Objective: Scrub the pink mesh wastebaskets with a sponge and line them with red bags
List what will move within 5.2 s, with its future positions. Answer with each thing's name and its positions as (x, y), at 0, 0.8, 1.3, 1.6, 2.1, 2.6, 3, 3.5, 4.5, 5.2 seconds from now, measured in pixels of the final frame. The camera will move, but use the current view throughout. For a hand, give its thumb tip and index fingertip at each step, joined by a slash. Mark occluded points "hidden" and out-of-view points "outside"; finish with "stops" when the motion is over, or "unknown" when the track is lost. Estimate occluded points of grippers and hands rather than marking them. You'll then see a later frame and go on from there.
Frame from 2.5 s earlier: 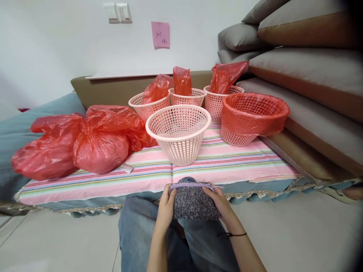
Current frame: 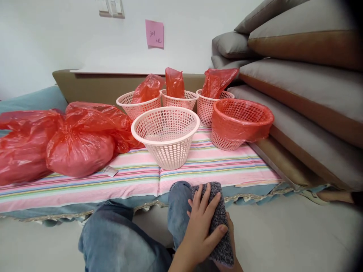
gray scouring sponge: (217, 219) (228, 211) (233, 208) (224, 192) (207, 164) (182, 159) (209, 159) (193, 157) (198, 145) (197, 151)
empty pink mesh wastebasket: (167, 138) (167, 138) (166, 141) (183, 156) (188, 167) (185, 170) (188, 170) (187, 166) (187, 162) (185, 167)
left hand: (225, 225)/(220, 193) (179, 153)/(176, 137) (135, 153)/(135, 151) (151, 173)/(148, 174) (165, 198)/(169, 196) (154, 198)/(157, 199) (163, 202)/(168, 201) (161, 197)/(165, 193) (163, 192)/(166, 189) (161, 137)/(157, 130)

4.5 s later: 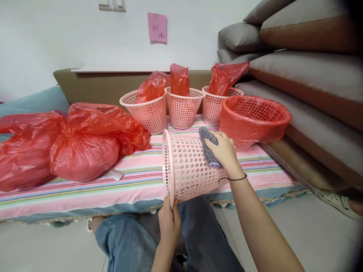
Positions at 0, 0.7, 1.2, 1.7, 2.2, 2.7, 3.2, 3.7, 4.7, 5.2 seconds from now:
gray scouring sponge: (210, 147) (209, 154) (210, 159) (198, 156) (197, 154) (199, 140) (194, 138) stops
left hand: (174, 199)/(176, 195) (172, 140)/(167, 133) (179, 127)/(174, 132) (172, 130)/(173, 131) (170, 133)/(175, 131) (176, 133)/(171, 131) stops
right hand: (206, 139)/(208, 131) (207, 148)/(209, 139) (207, 156)/(209, 145) (197, 156)/(197, 142) (194, 155)/(196, 142) (194, 134)/(195, 131) (192, 137)/(195, 131) stops

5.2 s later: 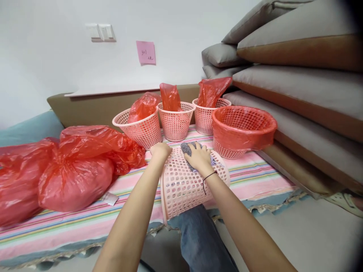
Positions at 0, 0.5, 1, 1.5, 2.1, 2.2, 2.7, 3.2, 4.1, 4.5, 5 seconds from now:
gray scouring sponge: (188, 152) (188, 153) (185, 153) (185, 151) (184, 152) (184, 153) (184, 154) (184, 153) (189, 162) (207, 161) (206, 161)
left hand: (172, 150)/(166, 148) (171, 150)/(165, 148) (170, 150)/(164, 148) (170, 151)/(165, 148) (170, 152)/(165, 149) (170, 152)/(165, 149) (171, 151)/(165, 149) (172, 150)/(167, 148) (170, 147)/(166, 147) (168, 145)/(165, 145) (167, 144)/(164, 145)
right hand: (186, 154)/(189, 145) (185, 154)/(188, 146) (182, 155)/(186, 147) (182, 155)/(185, 147) (182, 157)/(185, 148) (182, 157)/(185, 148) (182, 157)/(185, 149) (181, 157)/(185, 150) (187, 160)/(184, 152) (205, 160)/(204, 151) (202, 160)/(203, 150)

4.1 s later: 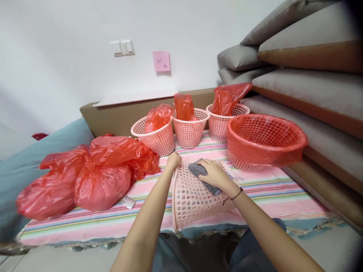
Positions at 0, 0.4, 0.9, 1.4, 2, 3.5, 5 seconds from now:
gray scouring sponge: (203, 175) (222, 175) (221, 176) (223, 182) (205, 231) (245, 222) (235, 210)
empty pink mesh wastebasket: (203, 192) (205, 191) (205, 192) (207, 198) (216, 234) (213, 237) (213, 239)
left hand: (183, 156)/(179, 155) (182, 154)/(178, 154) (181, 154)/(178, 154) (181, 158)/(177, 155) (183, 223)/(168, 202) (187, 242)/(190, 222) (185, 248)/(191, 229)
right hand: (201, 173)/(198, 164) (220, 174)/(219, 164) (217, 175)/(218, 164) (220, 181)/(219, 169) (205, 246)/(201, 223) (236, 217)/(241, 201) (227, 210)/(231, 196)

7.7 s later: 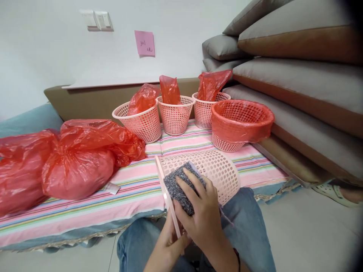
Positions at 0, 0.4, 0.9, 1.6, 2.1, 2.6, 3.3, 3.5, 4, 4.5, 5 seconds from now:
gray scouring sponge: (183, 187) (185, 189) (192, 185) (184, 195) (227, 176) (194, 185) (219, 176) (220, 176) (213, 180) (221, 173) (186, 187)
left hand: (191, 229)/(181, 195) (178, 199)/(161, 174) (175, 196)/(166, 175) (177, 222)/(161, 192) (184, 225)/(165, 197) (185, 219)/(162, 198) (178, 197)/(169, 174) (178, 180)/(165, 160) (179, 195)/(164, 172) (180, 202)/(164, 180) (177, 206)/(160, 184)
right hand: (181, 197)/(178, 178) (184, 199)/(179, 181) (193, 193)/(189, 176) (185, 205)/(181, 185) (223, 170)/(224, 160) (193, 190)/(190, 174) (217, 170)/(217, 160) (216, 170)/(218, 160) (205, 181)/(207, 168) (216, 166)/(219, 158) (184, 194)/(180, 178)

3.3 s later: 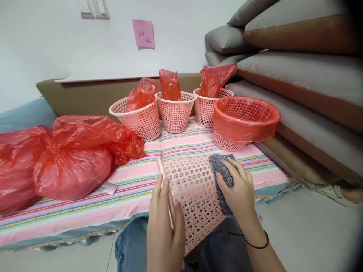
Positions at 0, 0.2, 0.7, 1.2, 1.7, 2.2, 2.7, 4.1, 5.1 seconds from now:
gray scouring sponge: (222, 178) (223, 178) (216, 184) (224, 175) (187, 191) (188, 192) (188, 195) (190, 194) (190, 190)
left hand: (178, 203)/(169, 177) (179, 184)/(164, 162) (180, 200)/(163, 175) (180, 209)/(163, 184) (178, 212)/(159, 188) (173, 216)/(159, 193) (175, 221)/(171, 199) (177, 223)/(179, 199) (184, 225)/(175, 197)
right hand: (220, 172)/(220, 161) (219, 172)/(220, 161) (208, 185)/(210, 171) (219, 168)/(222, 159) (185, 199)/(181, 182) (187, 203)/(183, 183) (186, 205)/(184, 185) (187, 205)/(185, 185) (189, 196)/(187, 180)

